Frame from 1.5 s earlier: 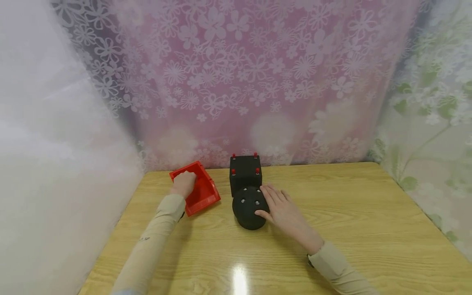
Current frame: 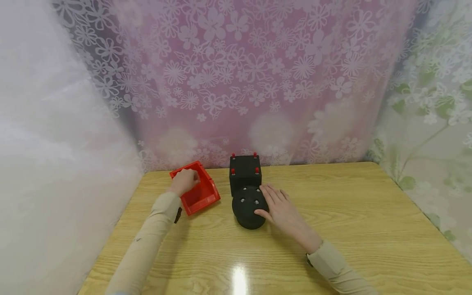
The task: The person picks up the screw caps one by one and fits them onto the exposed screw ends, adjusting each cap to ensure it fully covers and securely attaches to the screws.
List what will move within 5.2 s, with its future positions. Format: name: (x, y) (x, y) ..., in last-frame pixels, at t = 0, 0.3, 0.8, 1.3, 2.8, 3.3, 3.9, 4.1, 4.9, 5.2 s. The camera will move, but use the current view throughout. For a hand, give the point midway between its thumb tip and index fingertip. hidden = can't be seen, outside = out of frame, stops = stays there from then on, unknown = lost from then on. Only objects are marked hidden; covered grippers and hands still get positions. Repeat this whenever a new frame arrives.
small red screw cap: hidden hidden (209, 180) (217, 181) (240, 184) (244, 186) stops
left hand: (205, 182) (208, 181) (213, 179) (222, 177) (244, 180) (248, 182) (250, 184) (250, 185) (239, 176) (230, 171)

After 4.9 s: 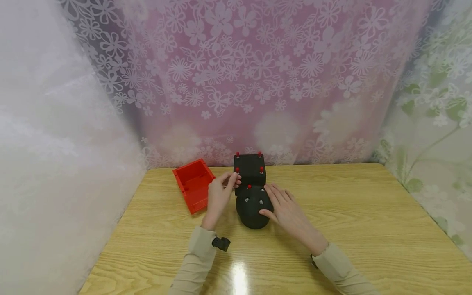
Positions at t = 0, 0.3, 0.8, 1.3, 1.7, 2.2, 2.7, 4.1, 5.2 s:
small red screw cap: hidden hidden hidden hidden hidden hidden hidden (212, 180) (233, 179)
left hand: (244, 175) (235, 170) (208, 155) (207, 167) (205, 174) (206, 178) (206, 181) (216, 180) (237, 176)

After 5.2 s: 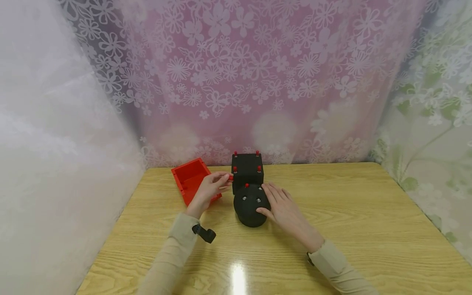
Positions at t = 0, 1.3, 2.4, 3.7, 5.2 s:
small red screw cap: (231, 178) (261, 184) stops
left hand: (236, 175) (266, 179) (267, 180) (225, 158) (196, 181)

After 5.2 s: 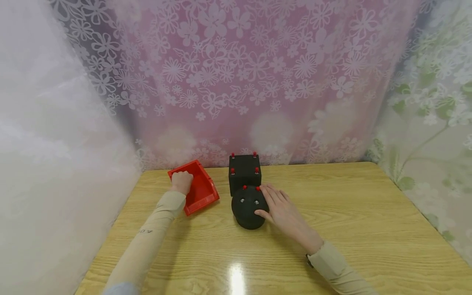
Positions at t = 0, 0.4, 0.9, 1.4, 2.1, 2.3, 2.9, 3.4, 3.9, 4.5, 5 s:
small red screw cap: hidden hidden hidden hidden (210, 177) (214, 180) (224, 183) (234, 188) (239, 194) (243, 197) (243, 197)
left hand: (193, 183) (194, 182) (200, 181) (209, 180) (215, 176) (219, 177) (228, 180) (237, 186) (242, 190) (247, 196) (248, 196)

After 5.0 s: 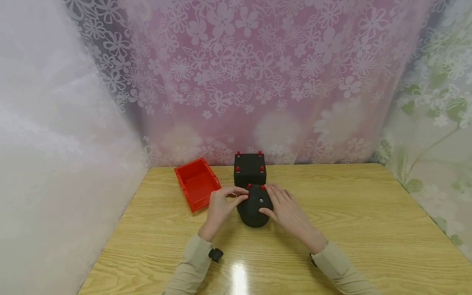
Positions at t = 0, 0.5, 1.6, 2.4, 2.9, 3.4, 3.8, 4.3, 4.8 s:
left hand: (253, 194) (253, 194) (227, 173) (207, 160) (197, 177) (199, 180) (198, 181) (198, 180) (202, 180)

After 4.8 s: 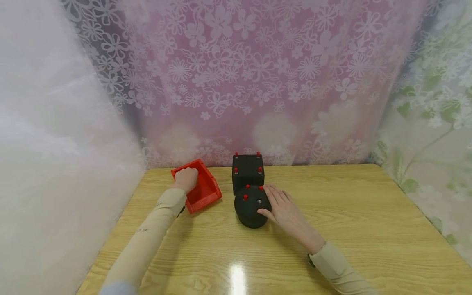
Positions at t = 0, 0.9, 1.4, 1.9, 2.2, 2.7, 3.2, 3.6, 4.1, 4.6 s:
small red screw cap: hidden (210, 179) (214, 182) (221, 186) (226, 186) (240, 188) (257, 194) (260, 196) stops
left hand: (200, 181) (214, 179) (219, 180) (225, 183) (231, 184) (244, 186) (262, 193) (266, 196) stops

